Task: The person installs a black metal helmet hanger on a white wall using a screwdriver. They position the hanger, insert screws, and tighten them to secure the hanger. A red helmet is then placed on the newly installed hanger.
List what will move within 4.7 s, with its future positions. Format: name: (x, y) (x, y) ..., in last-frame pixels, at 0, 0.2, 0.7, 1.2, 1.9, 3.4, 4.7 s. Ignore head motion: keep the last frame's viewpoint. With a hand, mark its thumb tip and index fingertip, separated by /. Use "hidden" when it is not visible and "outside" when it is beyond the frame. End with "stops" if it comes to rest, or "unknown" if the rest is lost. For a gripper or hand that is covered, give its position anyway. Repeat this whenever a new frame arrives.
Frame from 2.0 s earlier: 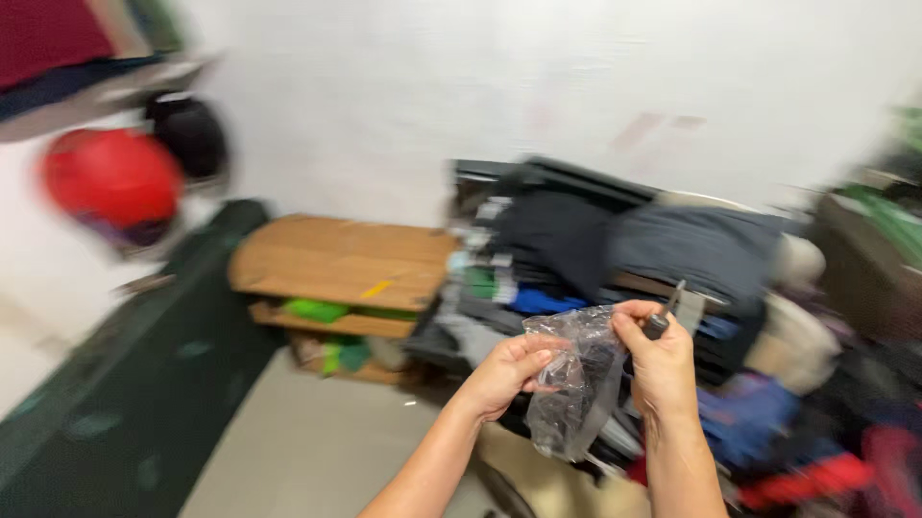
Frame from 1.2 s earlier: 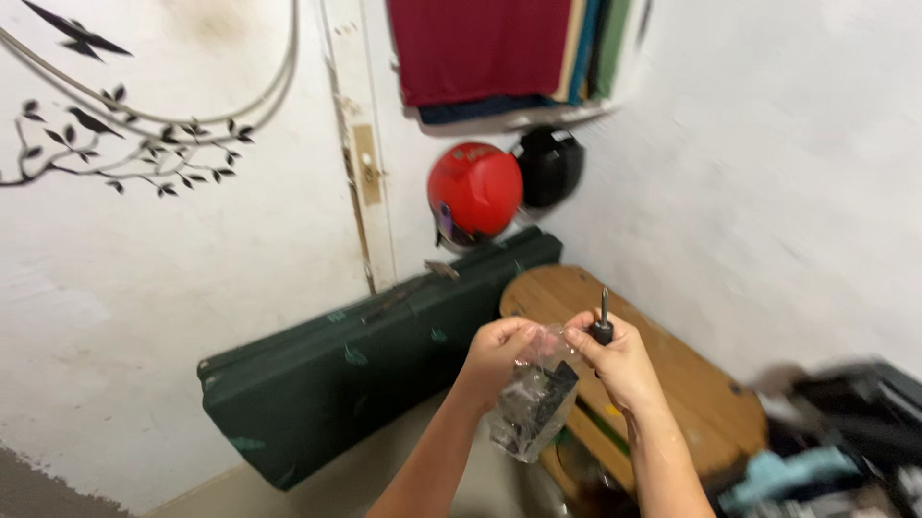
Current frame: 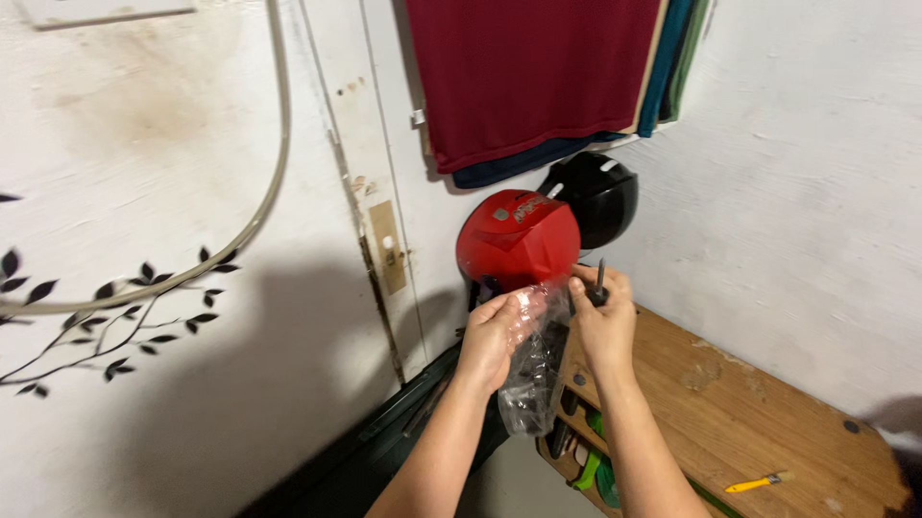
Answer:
black-handled screwdriver: (598, 291) (573, 316) (702, 313) (861, 324) (861, 349) (694, 412) (741, 407)
long clear plastic bag: (534, 360) (548, 357) (647, 350) (759, 361) (704, 327) (654, 419) (644, 374)
black metal hanger with pegs: (539, 367) (549, 370) (630, 366) (711, 367) (713, 334) (643, 446) (724, 432)
small clear screw packet: hidden hidden hidden hidden (700, 321) (639, 399) (686, 378)
torn strip of clear plastic: hidden hidden hidden hidden (645, 288) (662, 261) (662, 261)
left hand: (512, 298)/(532, 291) (530, 286)/(553, 280) (638, 292)/(659, 289) (732, 307)/(731, 310) (614, 269)/(617, 276) (620, 401)/(607, 406) (605, 346)/(587, 326)
right hand: (575, 279)/(574, 273) (552, 307)/(567, 294) (669, 301)/(664, 301) (823, 310)/(820, 314) (859, 319)/(841, 314) (690, 417)/(689, 415) (733, 401)/(738, 402)

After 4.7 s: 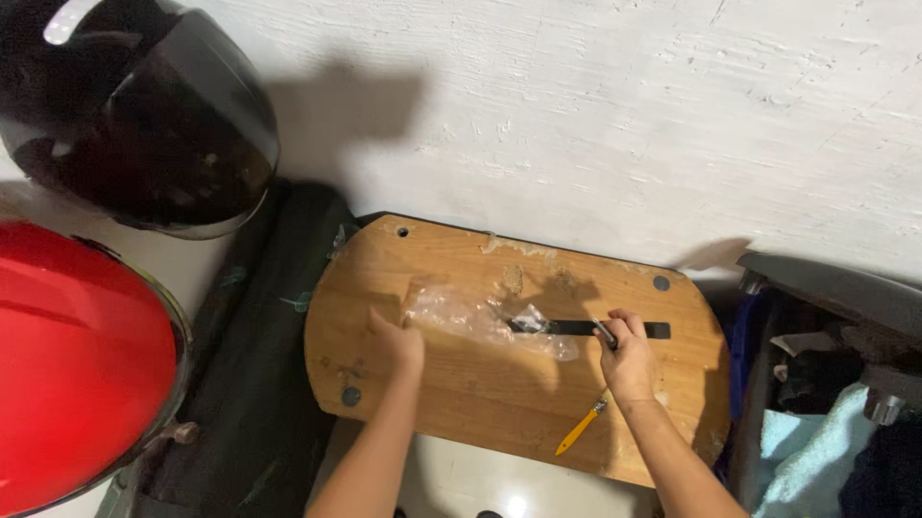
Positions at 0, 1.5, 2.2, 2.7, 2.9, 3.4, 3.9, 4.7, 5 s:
black-handled screwdriver: (606, 335) (567, 318) (546, 338) (512, 365) (517, 361) (500, 404) (530, 379) stops
long clear plastic bag: (475, 319) (461, 314) (461, 314) (453, 310) (459, 315) (433, 338) stops
black metal hanger with pegs: (591, 328) (561, 347) stops
small clear screw packet: (529, 318) (540, 342) (484, 338) (461, 341) (458, 347) (466, 335) (466, 337) (467, 325) (468, 322)
left hand: (405, 318)/(365, 299) (541, 326)/(538, 322) (472, 316)/(476, 317) (455, 335)/(455, 326) (456, 342)/(454, 333) (464, 333)/(471, 322) (462, 336)/(463, 331) (473, 319)/(466, 312) (467, 353)/(465, 347)
right hand: (595, 330)/(601, 327) (547, 322)/(551, 319) (522, 330)/(523, 336) (495, 363)/(501, 361) (495, 361)/(505, 346) (484, 407)/(492, 390) (510, 378)/(514, 373) (511, 372)/(515, 368) (515, 368)/(518, 367)

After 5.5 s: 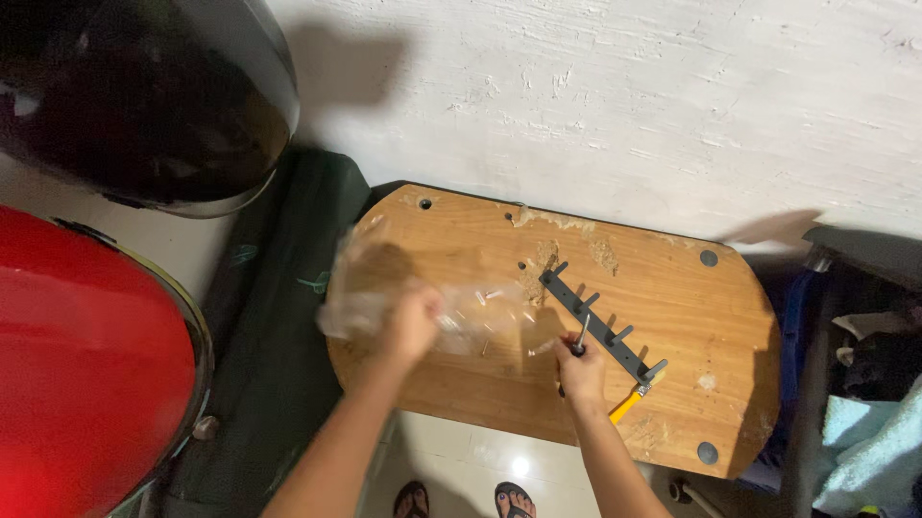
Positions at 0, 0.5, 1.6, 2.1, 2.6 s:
black-handled screwdriver: (578, 344) (553, 302) (496, 297) (524, 293) (592, 334)
long clear plastic bag: (421, 312) (374, 264) (366, 269) stops
small clear screw packet: (511, 303) (514, 297) (455, 325) stops
left hand: (429, 311)/(432, 312) (419, 256)/(424, 253) (467, 376)/(462, 355) (498, 345)/(498, 335) (508, 328)/(520, 333)
right hand: (556, 341)/(559, 338) (530, 301)/(534, 297) (500, 299)/(494, 295) (508, 300)/(510, 292) (585, 328)/(592, 324)

